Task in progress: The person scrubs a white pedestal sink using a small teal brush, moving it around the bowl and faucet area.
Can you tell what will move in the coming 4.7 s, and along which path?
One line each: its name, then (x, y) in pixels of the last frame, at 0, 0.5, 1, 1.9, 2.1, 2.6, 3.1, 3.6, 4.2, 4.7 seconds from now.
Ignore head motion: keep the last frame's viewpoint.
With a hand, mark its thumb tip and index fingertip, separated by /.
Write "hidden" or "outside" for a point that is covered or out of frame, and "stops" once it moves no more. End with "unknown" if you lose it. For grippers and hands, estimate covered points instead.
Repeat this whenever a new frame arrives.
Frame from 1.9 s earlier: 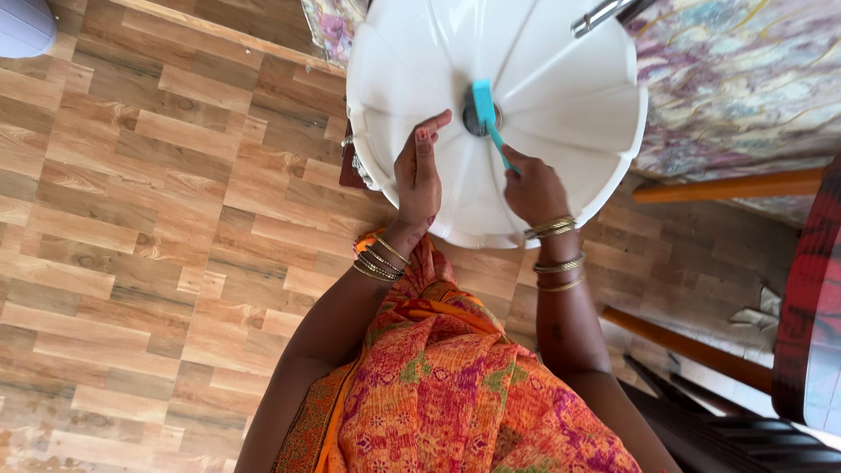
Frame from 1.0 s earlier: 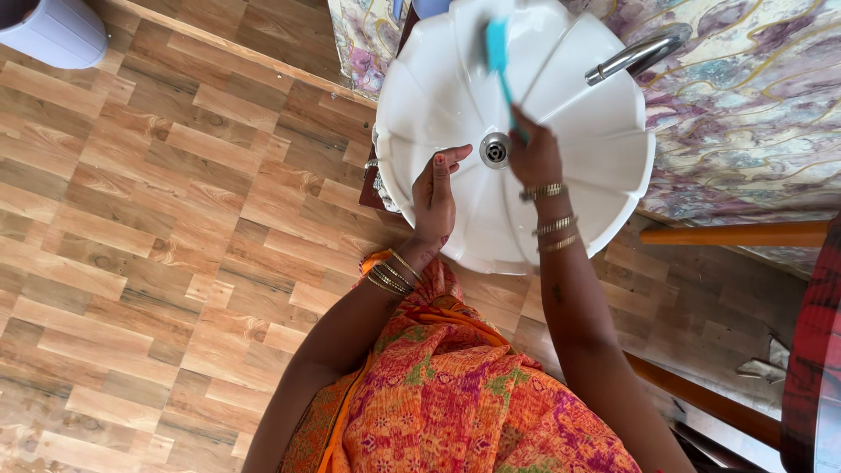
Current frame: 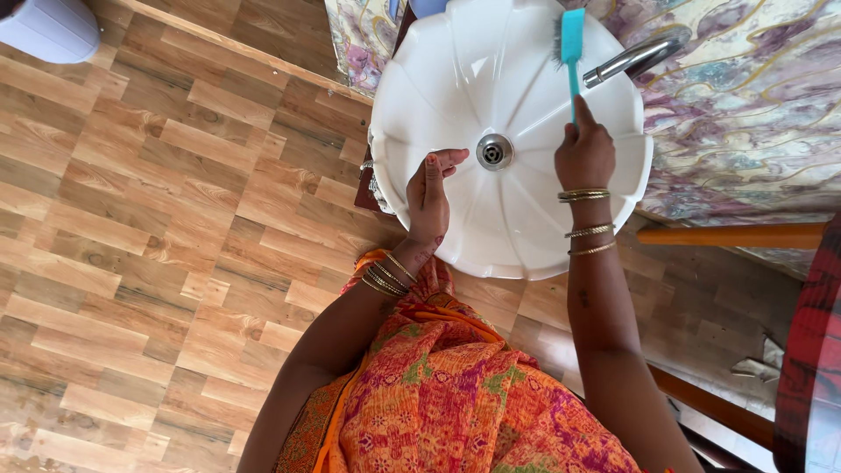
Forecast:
teal scrub brush: (573, 71) (591, 132) (634, 136) (541, 173) (613, 159) (610, 186) (575, 187) (519, 202) (485, 226) (447, 163)
left hand: (430, 156)/(461, 154) (426, 157)/(456, 153) (424, 157)/(454, 153) (437, 153)/(465, 156) (436, 149)/(465, 155) (437, 131)/(466, 141) (445, 138)/(473, 150) (450, 158)/(474, 169) (463, 169)/(487, 181) (457, 174)/(482, 175)
right hand: (568, 131)/(573, 102) (589, 182)/(596, 154) (622, 189)/(635, 159) (555, 210)/(552, 187) (601, 203)/(611, 179) (599, 236)/(606, 210) (594, 223)/(592, 204) (535, 222)/(536, 214) (507, 253)/(498, 235) (491, 213)/(483, 197)

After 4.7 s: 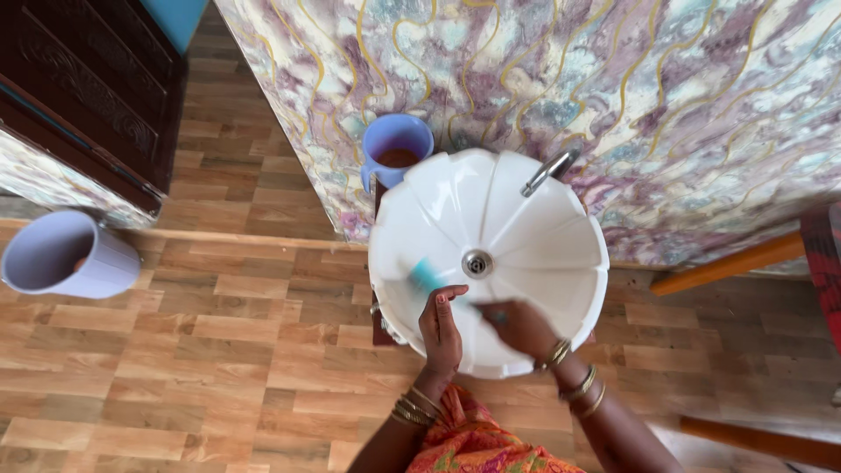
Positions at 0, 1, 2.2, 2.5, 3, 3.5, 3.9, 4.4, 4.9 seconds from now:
teal scrub brush: (434, 285) (406, 273) (428, 262) (458, 248) (464, 243) (458, 257) (439, 221) (437, 226) (451, 192)
left hand: (440, 295)/(461, 289) (445, 286)/(445, 265) (452, 299)/(457, 273) (466, 302)/(471, 278) (468, 302)/(473, 280) (447, 297)/(455, 274) (442, 298)/(451, 276) (434, 295)/(446, 275) (440, 292)/(453, 275)
right hand: (483, 317)/(472, 305) (455, 329)/(443, 303) (442, 310)/(444, 294) (483, 290)/(474, 272) (489, 284)/(480, 259) (479, 290)/(472, 274) (469, 271)/(457, 243) (461, 275)/(452, 244) (471, 237)/(468, 214)

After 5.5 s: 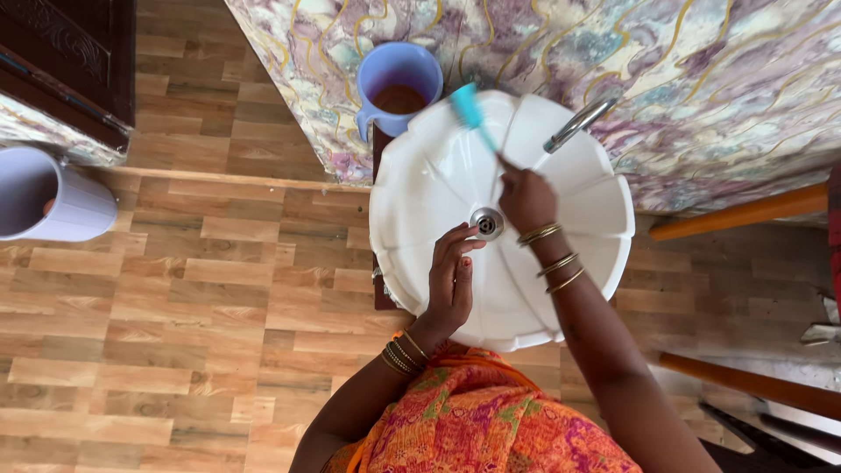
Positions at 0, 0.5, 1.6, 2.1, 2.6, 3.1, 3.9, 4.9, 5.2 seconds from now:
teal scrub brush: (482, 133) (500, 124) (496, 143) (495, 142) (513, 146) (518, 125) (501, 120) (526, 134) (507, 156)
left hand: (465, 256)/(482, 243) (466, 258)/(483, 245) (463, 253)/(481, 245) (462, 251)/(481, 246) (473, 252)/(490, 237) (473, 252)/(492, 244) (476, 255)/(493, 246) stops
right hand: (505, 180)/(497, 152) (511, 172)/(510, 142) (515, 183)/(505, 162) (511, 188)/(504, 162) (516, 196)/(516, 172) (523, 167)/(523, 141) (518, 161)/(520, 129) (523, 186)/(528, 160) (510, 205)/(512, 181)

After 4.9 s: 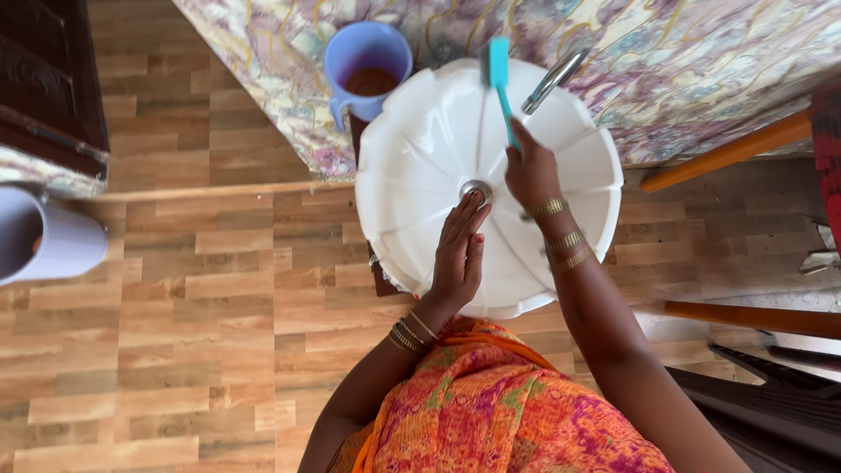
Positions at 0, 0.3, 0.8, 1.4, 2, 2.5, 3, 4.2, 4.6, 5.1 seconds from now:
teal scrub brush: (503, 96) (489, 122) (488, 151) (521, 174) (548, 127) (565, 107) (579, 96) (587, 79) (590, 84) (569, 115)
left hand: (479, 233)/(487, 203) (474, 233)/(485, 201) (477, 232)/(486, 204) (478, 231)/(487, 206) (477, 230)/(486, 206) (476, 231)/(488, 211) (471, 230)/(483, 213) (525, 213)/(533, 202) stops
right hand: (509, 150)/(510, 123) (499, 172)/(498, 147) (505, 194)/(499, 166) (533, 214)/(533, 186) (548, 173)/(550, 149) (579, 170)/(581, 136) (599, 154)/(597, 122) (593, 127)/(596, 104) (599, 125)/(604, 104) (586, 148)/(572, 133)

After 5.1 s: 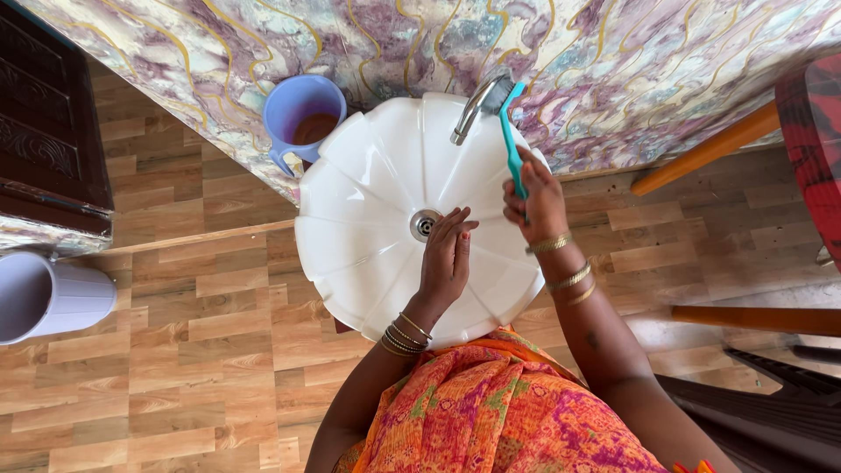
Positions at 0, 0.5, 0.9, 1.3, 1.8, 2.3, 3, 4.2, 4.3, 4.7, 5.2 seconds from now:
teal scrub brush: (509, 135) (528, 136) (518, 133) (530, 103) (533, 90) (539, 87) (521, 99) (486, 87) (499, 69) (487, 81) (541, 65)
right hand: (527, 165)/(515, 151) (550, 155)/(537, 147) (536, 146)/(530, 149) (529, 133)/(529, 115) (527, 150)/(538, 121) (540, 147)/(549, 117) (524, 153)/(533, 123) (528, 85)/(524, 80) (551, 55)/(540, 54) (544, 66)/(531, 63) (574, 83)/(570, 72)

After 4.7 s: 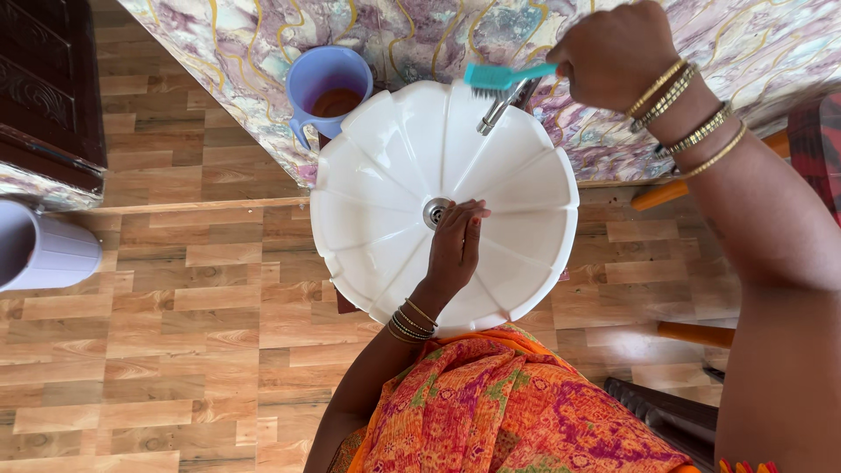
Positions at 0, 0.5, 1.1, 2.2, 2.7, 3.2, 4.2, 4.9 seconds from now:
teal scrub brush: (520, 75) (573, 65) (515, 125) (503, 139) (528, 130) (543, 127) (557, 133) (566, 141)
left hand: (473, 218)/(486, 214) (479, 221)/(492, 219) (486, 225)/(497, 201) (483, 240)/(496, 224) (486, 241)/(499, 228) (483, 237)/(495, 228) (480, 234)/(490, 235) (483, 239)/(494, 239)
right hand: (581, 65)/(567, 61) (604, 87)/(601, 75) (505, 188)/(520, 163) (505, 152)/(493, 151) (539, 138)/(520, 133) (559, 127)/(534, 123) (583, 149)/(553, 141) (594, 152)/(560, 146)

